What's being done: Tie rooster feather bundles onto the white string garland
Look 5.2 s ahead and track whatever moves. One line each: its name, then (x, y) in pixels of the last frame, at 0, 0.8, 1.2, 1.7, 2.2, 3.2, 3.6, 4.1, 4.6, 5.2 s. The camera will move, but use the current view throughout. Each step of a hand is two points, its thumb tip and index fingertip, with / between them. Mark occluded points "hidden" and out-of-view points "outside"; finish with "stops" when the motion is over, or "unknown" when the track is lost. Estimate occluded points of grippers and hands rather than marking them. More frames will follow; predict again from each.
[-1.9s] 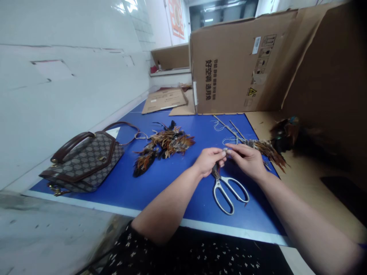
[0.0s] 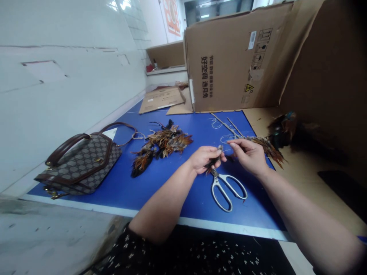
small dark rooster feather bundle: (213, 160) (213, 161) (213, 161) (208, 154) (214, 159) (219, 163) (219, 158) (219, 157) (223, 161) (216, 156)
left hand: (224, 151)/(222, 157) (226, 155)/(222, 160) (225, 154)/(222, 159) (216, 146)/(216, 151) (225, 150)/(223, 153) (229, 163)/(224, 168) (227, 152)/(227, 156) (222, 152)/(224, 157) (229, 159)/(230, 162) (225, 149)/(220, 155)
right hand: (232, 144)/(228, 143) (229, 152)/(233, 156) (231, 148)/(236, 153) (232, 147)/(235, 153) (229, 150)/(231, 155) (227, 156)/(229, 160) (229, 150)/(230, 155) (225, 157)/(228, 161) (227, 152)/(230, 157) (228, 153)/(228, 155)

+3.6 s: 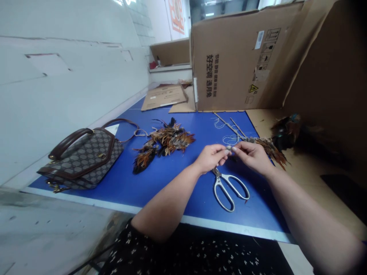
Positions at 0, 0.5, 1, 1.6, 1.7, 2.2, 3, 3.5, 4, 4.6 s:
left hand: (231, 152)/(230, 156) (225, 152)/(227, 157) (232, 159)/(233, 162) (228, 149)/(223, 155) (228, 151)/(223, 157) (231, 151)/(226, 154) (230, 161)/(231, 165) (229, 148)/(227, 150) (227, 146)/(225, 151) (223, 147)/(224, 150)
right hand: (232, 150)/(233, 155) (229, 157)/(231, 161) (231, 152)/(233, 157) (231, 153)/(231, 155) (230, 154)/(229, 152) (231, 150)/(231, 150) (231, 154)/(233, 159) (227, 155)/(228, 161) (225, 154)/(232, 163) (224, 155)/(230, 163)

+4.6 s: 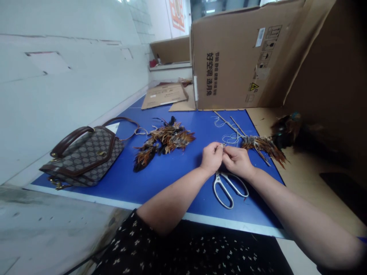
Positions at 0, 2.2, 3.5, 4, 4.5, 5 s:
right hand: (223, 153)/(230, 161) (223, 153)/(224, 159) (224, 151)/(225, 155) (230, 146)/(231, 151) (228, 147)/(229, 148) (228, 147)/(229, 151)

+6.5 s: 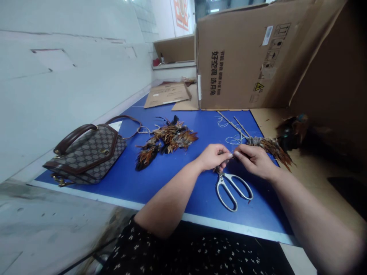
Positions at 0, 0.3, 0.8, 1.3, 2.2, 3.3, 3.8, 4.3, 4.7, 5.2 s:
small dark rooster feather bundle: (221, 164) (221, 165) (225, 168) (222, 162) (220, 158) (227, 153) (228, 161) (224, 158) stops
left hand: (236, 155)/(229, 157) (234, 158)/(228, 160) (238, 166)/(231, 168) (236, 156)/(230, 159) (232, 149)/(227, 149) (233, 148)/(230, 147) (239, 155)/(235, 154) (236, 149)/(233, 148) stops
right hand: (236, 154)/(237, 159) (237, 154)/(239, 159) (232, 151)/(230, 153) (234, 151)/(234, 153) (234, 150)/(232, 149) (233, 151)/(232, 143) (243, 146)/(241, 149) (238, 148)/(240, 151) (235, 148)/(235, 151) (236, 149)/(235, 151)

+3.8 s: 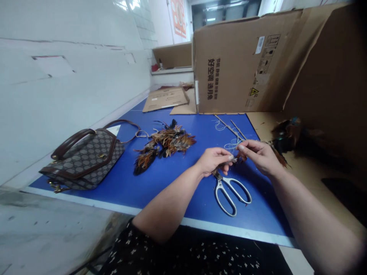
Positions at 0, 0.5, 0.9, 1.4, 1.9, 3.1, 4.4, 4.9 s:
small dark rooster feather bundle: (225, 163) (221, 161) (222, 160) (222, 161) (223, 159) (220, 155) (225, 162) (224, 165)
left hand: (235, 157)/(231, 157) (232, 152)/(229, 151) (232, 152)/(229, 150) (232, 153)/(230, 150) (230, 149)/(228, 149) (225, 145)/(222, 146) (231, 151)/(227, 153) (228, 152)/(226, 154)
right hand: (239, 149)/(237, 152) (234, 151)/(236, 154) (232, 152)/(232, 154) (233, 152)/(232, 154) (232, 152)/(231, 153) (231, 155)/(232, 157) (233, 157)/(235, 161) (230, 158)/(231, 160)

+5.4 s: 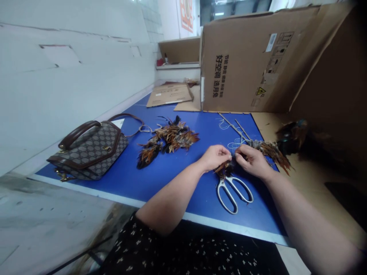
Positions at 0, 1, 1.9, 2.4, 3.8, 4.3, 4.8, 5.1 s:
small dark rooster feather bundle: (225, 169) (228, 172) (231, 171) (235, 167) (230, 161) stops
right hand: (237, 156)/(238, 158) (234, 156)/(233, 159) (235, 157)/(235, 159) (236, 157)/(237, 159) (234, 150)/(235, 154) (235, 149)/(235, 147) (236, 153)/(235, 151) (236, 153)/(237, 154)

